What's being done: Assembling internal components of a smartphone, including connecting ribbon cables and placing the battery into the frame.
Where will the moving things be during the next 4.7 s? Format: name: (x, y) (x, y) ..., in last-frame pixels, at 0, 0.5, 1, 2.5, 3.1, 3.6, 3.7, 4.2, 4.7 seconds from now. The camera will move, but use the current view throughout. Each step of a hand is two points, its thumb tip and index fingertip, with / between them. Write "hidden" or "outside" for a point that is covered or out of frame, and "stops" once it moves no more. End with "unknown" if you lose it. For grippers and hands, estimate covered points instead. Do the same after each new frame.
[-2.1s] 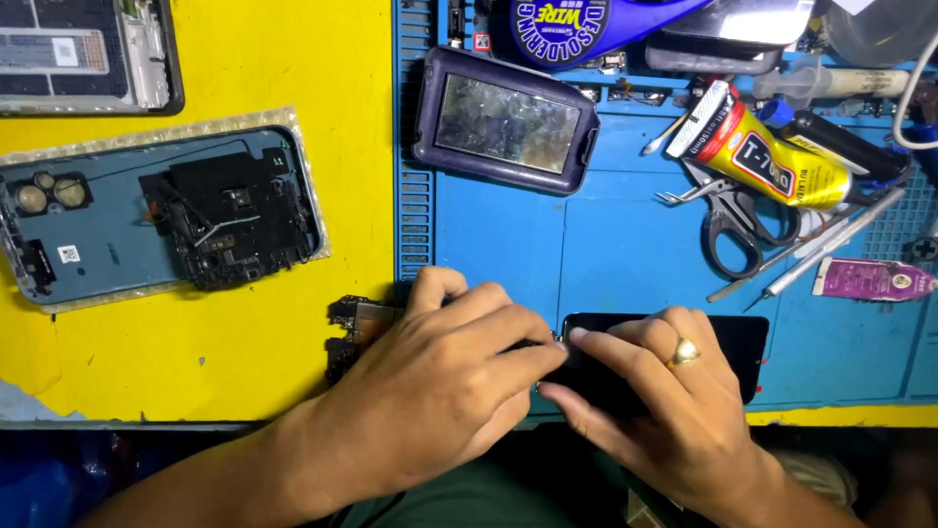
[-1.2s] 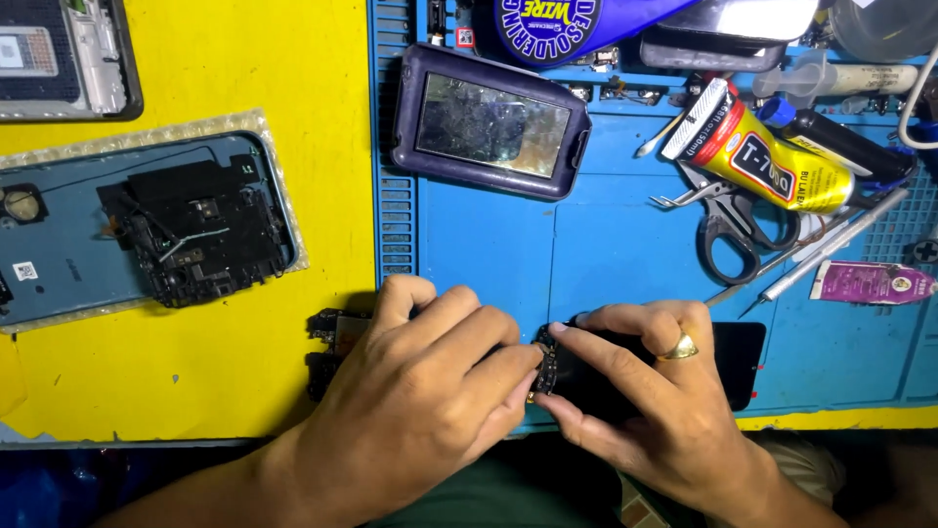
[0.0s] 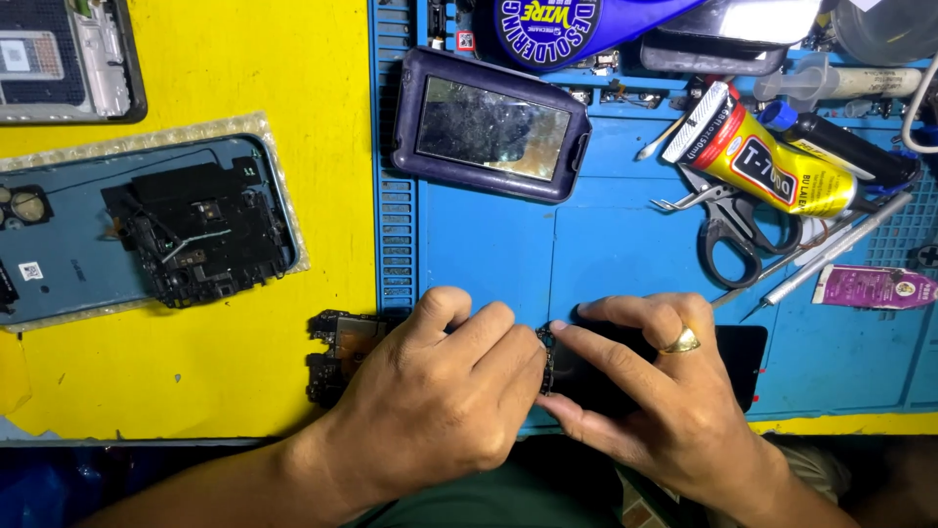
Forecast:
black phone display with ribbon cable: (660, 370) (637, 388) (517, 486) (636, 390) (627, 391) (629, 379) (630, 374) (637, 368) (633, 364)
phone motherboard with copper shield: (346, 355) (322, 359) (286, 414) (361, 357) (351, 345) (341, 359) (343, 355) (345, 354) (340, 361)
small narrow charging circuit board: (545, 361) (552, 363) (336, 262) (171, 222) stops
left hand: (532, 344)/(508, 380) (507, 364)/(476, 404) (242, 427)/(228, 426) (364, 407)/(353, 430) (373, 410)/(358, 438) (355, 421)/(347, 442) (366, 414)/(347, 434) (355, 429)/(338, 441) (349, 432)/(336, 441)
right hand: (542, 399)/(561, 328) (549, 411)/(562, 334) (320, 338)/(292, 244) (634, 437)/(640, 345) (633, 434)/(638, 342) (640, 408)/(642, 323) (643, 401)/(642, 316) (648, 401)/(650, 303) (644, 388)/(638, 295)

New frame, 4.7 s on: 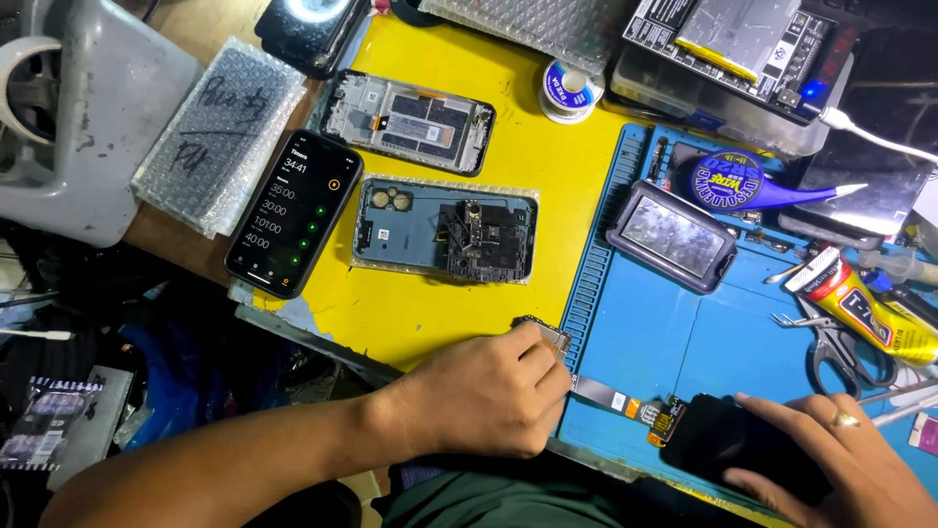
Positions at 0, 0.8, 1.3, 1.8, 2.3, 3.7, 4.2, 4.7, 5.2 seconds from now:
black phone display with ribbon cable: (736, 447) (805, 427) (789, 368) (718, 224) (675, 225) (663, 241) (691, 252) stops
phone motherboard with copper shield: (542, 339) (541, 363) (451, 276) (418, 231) (422, 233) (422, 233) (422, 233) (421, 239) (415, 243)
silver and black phone midframe: (409, 123) (409, 123) (409, 123) (409, 123) (421, 127) (666, 400) (633, 386) (646, 395) (646, 405)
left hand: (559, 374)/(534, 386) (522, 400)/(563, 335) (446, 331)/(453, 242) (411, 252)/(421, 176) (399, 164)/(439, 81) (629, 428)/(708, 364) (459, 328)/(462, 296) (423, 286)/(426, 215) (411, 293)/(448, 193)
right hand: (737, 484)/(743, 395) (795, 469)/(782, 374) (759, 434)/(796, 305) (691, 287)/(741, 174) (653, 274)/(694, 178) (650, 296)/(690, 209) (660, 456)/(668, 339) (651, 476)/(701, 371) (614, 473)/(698, 392)

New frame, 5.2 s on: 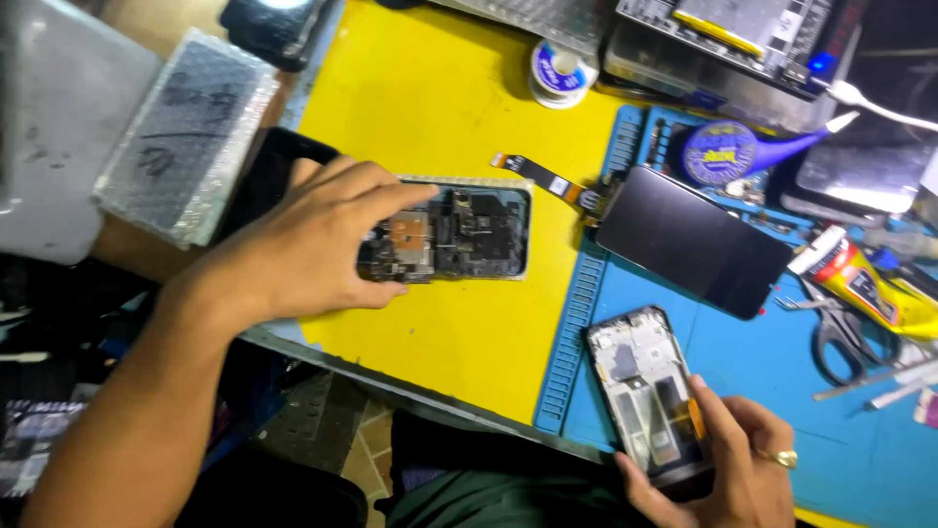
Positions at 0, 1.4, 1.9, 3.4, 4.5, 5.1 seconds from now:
phone motherboard with copper shield: (402, 243) (662, 410) (746, 347) (649, 360) (658, 356) (657, 357)
silver and black phone midframe: (649, 399) (669, 433) (660, 396) (646, 392) stops
left hand: (400, 298)/(433, 190) (627, 423)/(742, 380) (636, 372)/(649, 349) (627, 396)/(643, 381) (610, 361)/(652, 312) (617, 368)/(654, 313)
right hand: (618, 467)/(702, 383) (707, 402)/(717, 339) (786, 361)/(809, 322) (692, 373)/(679, 340) (685, 365)/(673, 332) (682, 362)/(666, 332)

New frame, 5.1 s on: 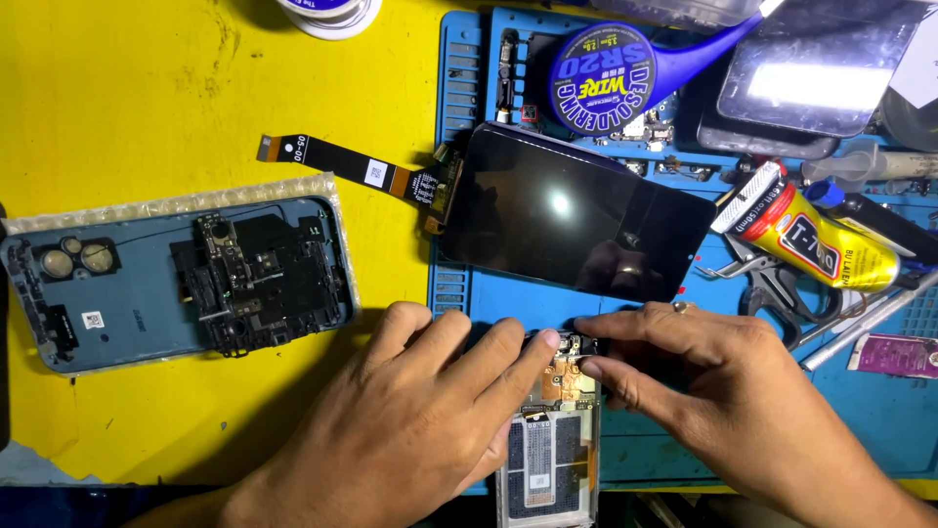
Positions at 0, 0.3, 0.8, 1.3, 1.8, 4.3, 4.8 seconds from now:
phone motherboard with copper shield: (563, 373) (561, 373) (560, 376) (566, 376) (560, 374) hidden (536, 325)
silver and black phone midframe: (548, 437) (549, 437) (549, 442) (553, 441) (552, 440) hidden (536, 404)
left hand: (510, 409)/(545, 335) (508, 405)/(545, 336) (512, 406)/(551, 350) (516, 401)/(540, 365) (510, 396)/(543, 358) unknown
right hand: (593, 379)/(571, 334) (588, 376)/(569, 331) (583, 375)/(572, 338) (639, 373)/(621, 334) (631, 409)/(595, 358) (647, 526)/(633, 516) (695, 462)/(674, 390)

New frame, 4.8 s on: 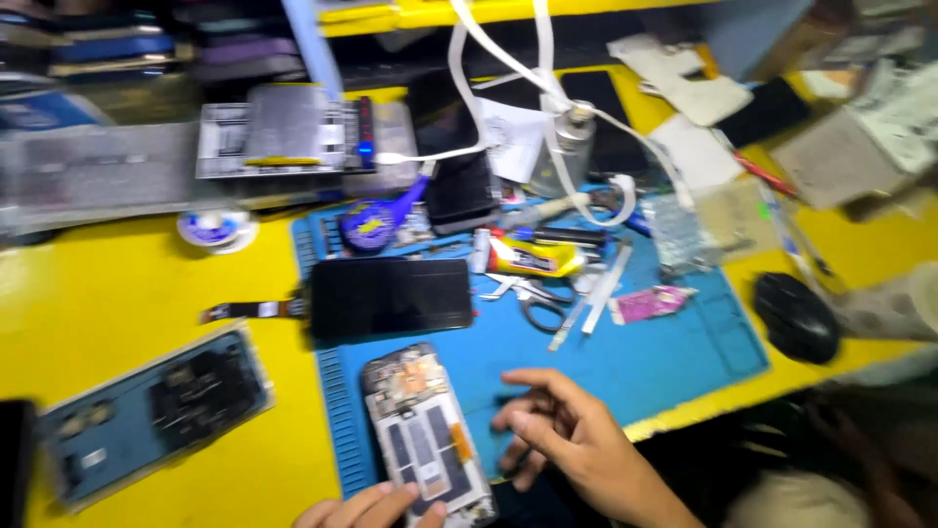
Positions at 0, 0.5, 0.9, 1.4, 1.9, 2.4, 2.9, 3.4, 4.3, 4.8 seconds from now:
phone motherboard with copper shield: (406, 378) (389, 381) (518, 412) (513, 424) (491, 422) (489, 412) hidden hidden (485, 436) (490, 430)
silver and black phone midframe: (427, 437) (383, 459) (465, 436) (459, 449) (447, 443) stops
silver craft knife: (605, 290) (605, 290) (605, 290) (605, 290) (597, 312) (480, 433) (470, 427) (464, 423) (496, 411) (531, 412)
left hand: (443, 527)/(438, 499) outside/(357, 526) (390, 513)/(386, 468) (398, 519)/(401, 474) (385, 446)/(379, 427) (391, 440)/(390, 437) (384, 439)/(377, 445) (386, 437)/(373, 447) (384, 434)/(377, 435) (388, 431)/(377, 435)
right hand: (513, 415)/(500, 382) (414, 403)/(417, 328) (515, 454)/(533, 384) (617, 342)/(593, 315) (608, 319)/(587, 314) (506, 453)/(455, 427) (501, 448)/(438, 420) (497, 437)/(433, 418) (536, 430)/(468, 410) (605, 518)/(495, 409)

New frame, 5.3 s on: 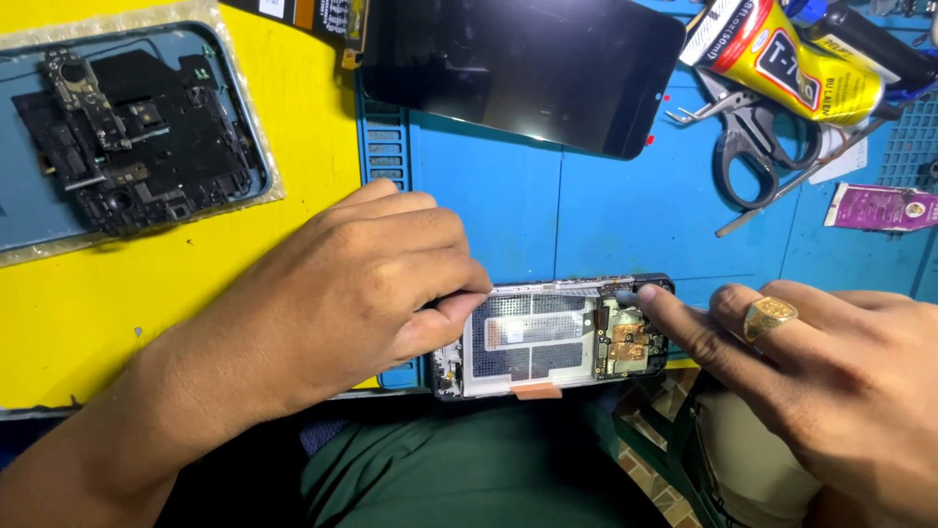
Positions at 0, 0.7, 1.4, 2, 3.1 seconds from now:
silver craft knife: (689, 314) (694, 320) (719, 336) (609, 386) (642, 397)
left hand: (479, 294)/(461, 300) (482, 296)/(473, 302) outside/(289, 522) (512, 374)/(506, 324) (501, 366)/(503, 327)
right hand: (745, 457)/(650, 285) (716, 455)/(662, 284) outside/(661, 286) (600, 439)/(568, 369) (671, 425)/(601, 392)

